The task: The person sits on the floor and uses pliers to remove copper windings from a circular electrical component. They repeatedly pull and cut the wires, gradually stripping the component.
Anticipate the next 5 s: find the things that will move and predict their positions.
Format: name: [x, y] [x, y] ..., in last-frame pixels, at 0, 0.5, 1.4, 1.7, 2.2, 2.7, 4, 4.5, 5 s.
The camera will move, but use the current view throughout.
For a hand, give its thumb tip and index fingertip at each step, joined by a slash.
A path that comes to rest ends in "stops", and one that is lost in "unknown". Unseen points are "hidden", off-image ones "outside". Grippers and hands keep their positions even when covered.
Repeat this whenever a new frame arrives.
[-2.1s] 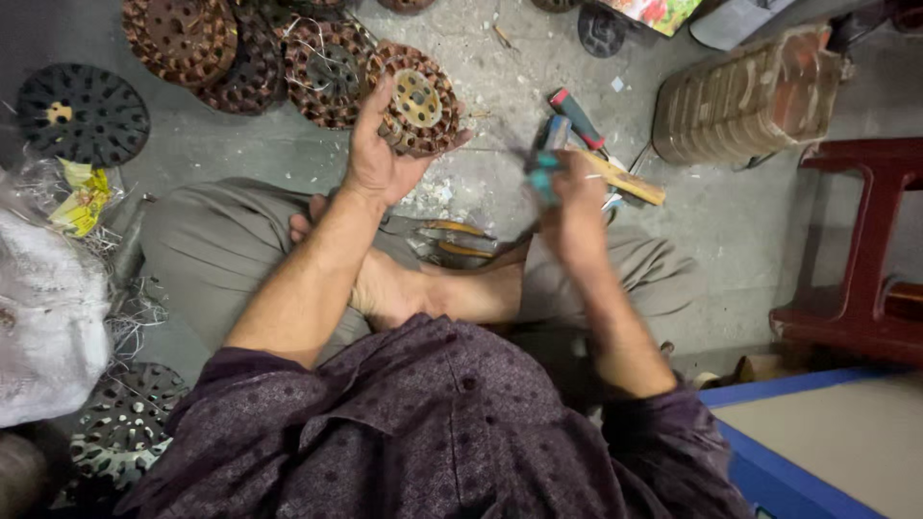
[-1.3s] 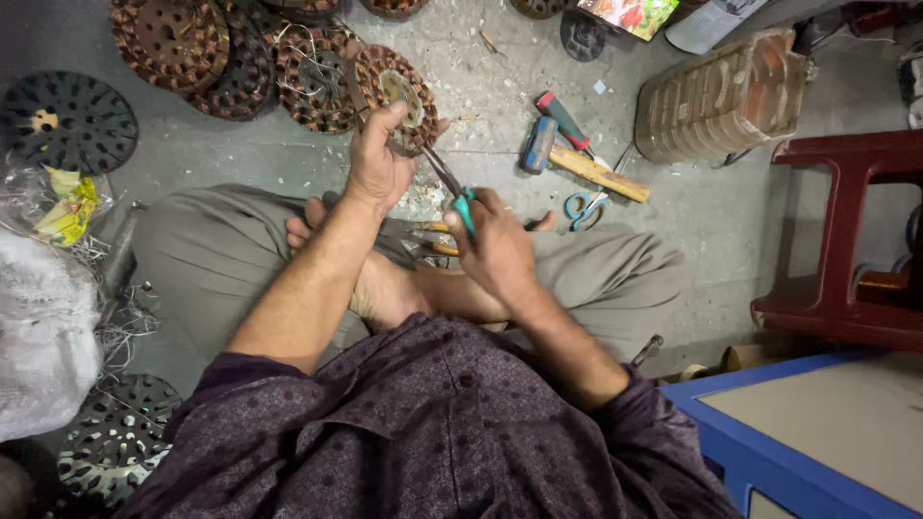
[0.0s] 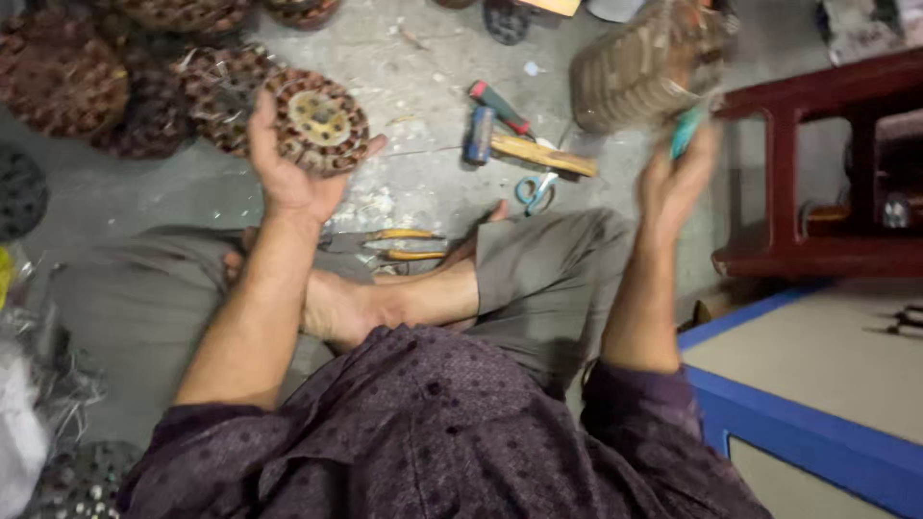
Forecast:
round stator with copper windings: [314, 121] [331, 134] [326, 135] [324, 134] [324, 136] [324, 142] [331, 156] [325, 149] [333, 146]
teal-handled pliers: [688, 123] [578, 148] [415, 210] [407, 212] [398, 207] [461, 223] [423, 213] [412, 218] [412, 211]
left hand: [257, 99]/[309, 76] [282, 107]/[341, 100] [325, 147]/[288, 90] [318, 140]/[311, 104] [328, 142]/[301, 98] [250, 124]/[316, 80] [285, 132]/[337, 119] [296, 142]/[300, 109] [349, 166]/[287, 91]
right hand: [673, 132]/[680, 117] [576, 164]/[586, 148] [417, 228]/[428, 219] [402, 238]/[414, 215] [388, 229]/[408, 220] [479, 241]/[465, 249] [435, 237]/[432, 213] [406, 244]/[416, 219] [407, 226]/[422, 232]

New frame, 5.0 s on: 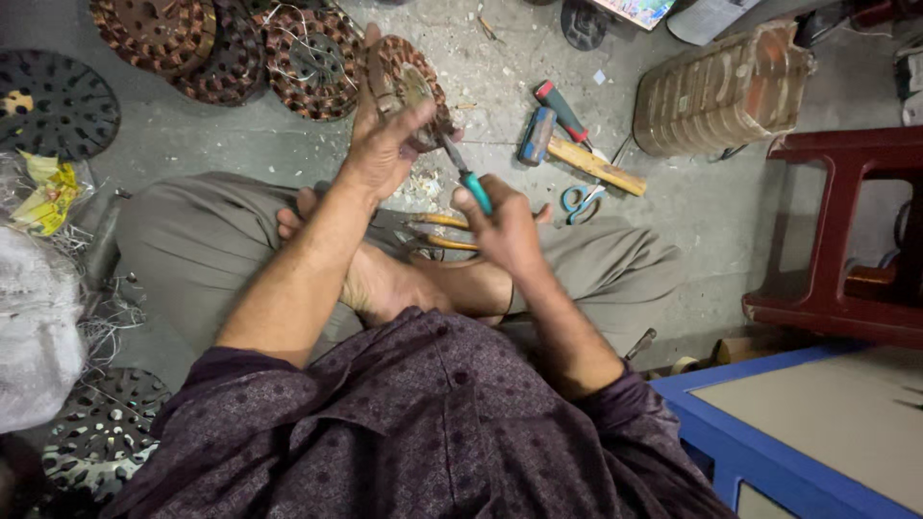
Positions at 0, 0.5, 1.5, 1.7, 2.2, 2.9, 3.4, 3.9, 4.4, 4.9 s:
round stator with copper windings: [408, 92] [389, 96] [398, 101] [400, 99] [390, 96] [393, 96] [407, 101] [408, 102] [387, 100] [394, 98]
teal-handled pliers: [467, 177] [629, 171] [481, 175] [481, 175] [459, 186] [460, 189] [463, 188] [782, 154] [658, 151] [472, 182]
left hand: [423, 113]/[371, 30] [332, 59]/[408, 50] [380, 80]/[409, 80] [391, 88]/[415, 77] [392, 91]/[398, 62] [393, 94]/[403, 71] [400, 111]/[379, 30] [360, 84]/[427, 86] [334, 69]/[387, 55] [351, 66]/[405, 69]
right hand: [460, 191]/[472, 201] [608, 181]/[610, 183] [483, 197]/[488, 174] [485, 201]/[489, 179] [447, 208]/[465, 194] [451, 213]/[465, 196] [470, 190]/[461, 208] [752, 159]/[763, 154] [652, 183]/[663, 161] [477, 207]/[478, 181]

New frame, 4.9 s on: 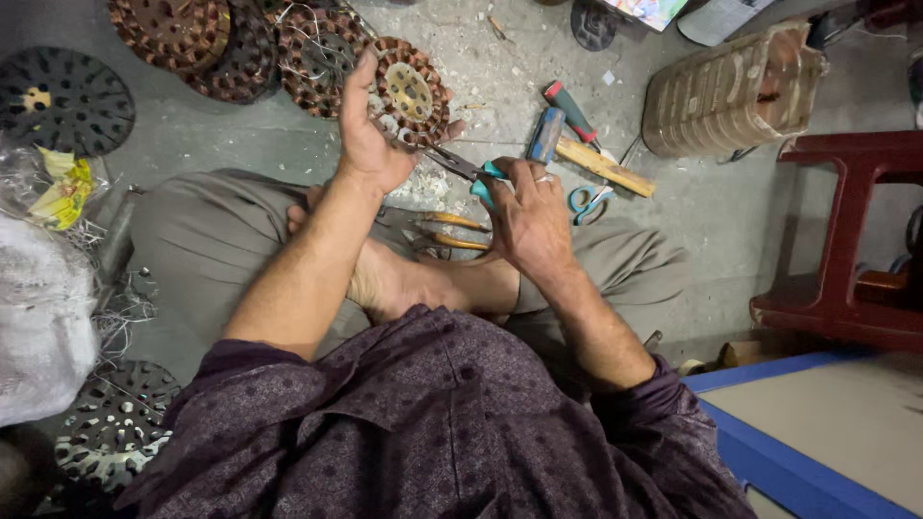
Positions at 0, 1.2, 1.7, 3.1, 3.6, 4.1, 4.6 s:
teal-handled pliers: [480, 177] [452, 187] [473, 183] [499, 176] [477, 191] [467, 179] [475, 175]
left hand: [361, 60]/[415, 63] [377, 70]/[403, 64] [427, 98]/[432, 57] [381, 61]/[424, 68] [399, 76]/[427, 68] [396, 71]/[417, 66] [404, 77]/[431, 67]
right hand: [485, 202]/[486, 177] [442, 202]/[442, 202] [493, 183]/[481, 209] [503, 202]/[507, 178] [466, 212]/[479, 205] [455, 196]/[463, 184] [476, 185]/[474, 209]

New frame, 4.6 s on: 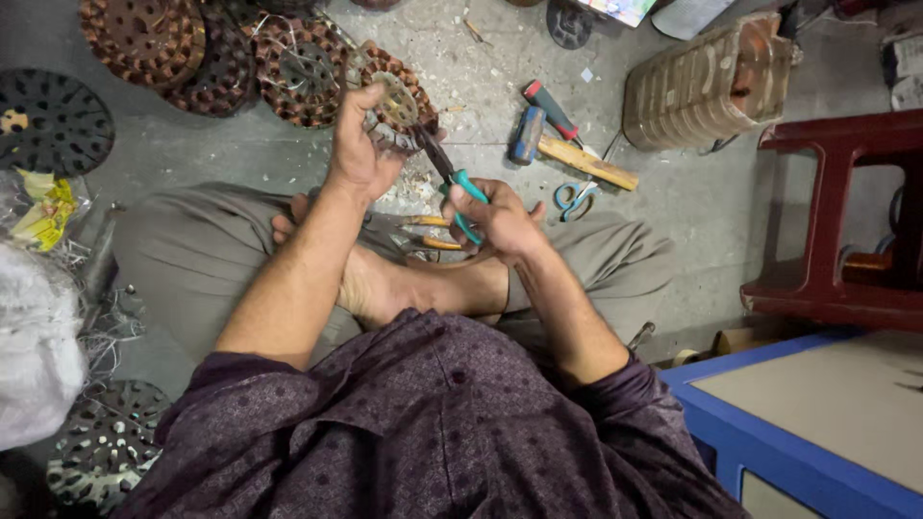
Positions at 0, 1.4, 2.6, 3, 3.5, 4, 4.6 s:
round stator with copper windings: [391, 98] [387, 100] [379, 104] [394, 97] [407, 106] [382, 99] [388, 101]
teal-handled pliers: [453, 180] [534, 172] [435, 191] [446, 177] [457, 196] [785, 125] [594, 154]
left hand: [377, 89]/[403, 78] [334, 66]/[388, 54] [356, 87]/[384, 81] [408, 107]/[374, 40] [403, 109]/[417, 47] [342, 66]/[393, 56] [347, 66]/[386, 65]
right hand: [455, 191]/[454, 213] [546, 207]/[547, 173] [423, 208]/[431, 211] [436, 188]/[447, 203] [480, 190]/[472, 223] [756, 138]/[774, 122] [593, 182]/[599, 166]

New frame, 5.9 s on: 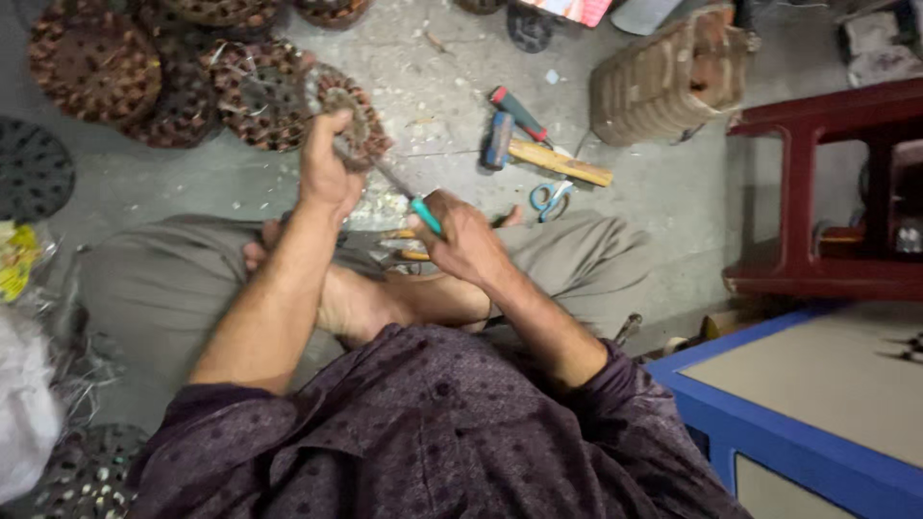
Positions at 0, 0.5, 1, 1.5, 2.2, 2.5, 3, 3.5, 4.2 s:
round stator with copper windings: [346, 115] [336, 115] [334, 114] [329, 117] [367, 123] [363, 124] [360, 125] [348, 122] [346, 118]
teal-handled pliers: [417, 203] [406, 202] [407, 194] [404, 195] [425, 195] [538, 180] [721, 124] [463, 182] [420, 200]
left hand: [342, 114]/[353, 87] [340, 123]/[300, 66] [336, 118]/[320, 83] [318, 97]/[333, 91] [354, 120]/[345, 52] [343, 105]/[348, 78] [301, 89]/[376, 90] [290, 81]/[348, 84] [319, 90]/[352, 90]
right hand: [411, 222]/[426, 221] [394, 226]/[410, 226] [404, 214]/[416, 205] [395, 219]/[402, 202] [444, 193]/[434, 221] [531, 194]/[528, 192] [724, 151]/[730, 141] [471, 210]/[471, 191] [417, 225]/[424, 226]

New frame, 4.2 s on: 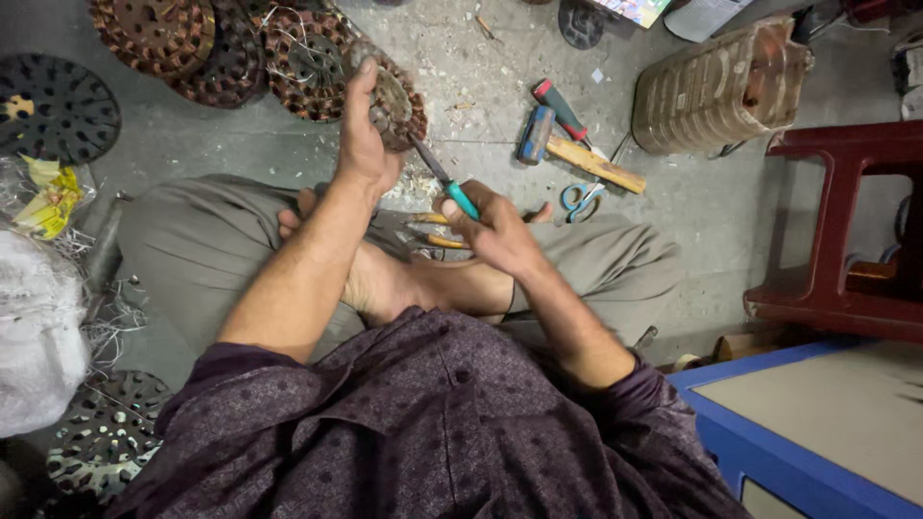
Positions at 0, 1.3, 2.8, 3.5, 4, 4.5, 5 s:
round stator with copper windings: [388, 98] [412, 95] [403, 92] [409, 92] [398, 93] stops
teal-handled pliers: [451, 189] [480, 193] [483, 164] [473, 188] [455, 186] [458, 180] [458, 176]
left hand: [366, 67]/[397, 71] [375, 73]/[413, 33] [382, 78]/[410, 52] [402, 101]/[386, 27] [396, 89]/[389, 46] [385, 85]/[399, 69] [394, 87]/[407, 71]
right hand: [446, 213]/[452, 216] [505, 188]/[492, 212] [490, 188]/[488, 162] [466, 208]/[479, 197] [441, 204]/[447, 193] [448, 202]/[464, 186] [448, 198]/[462, 193]

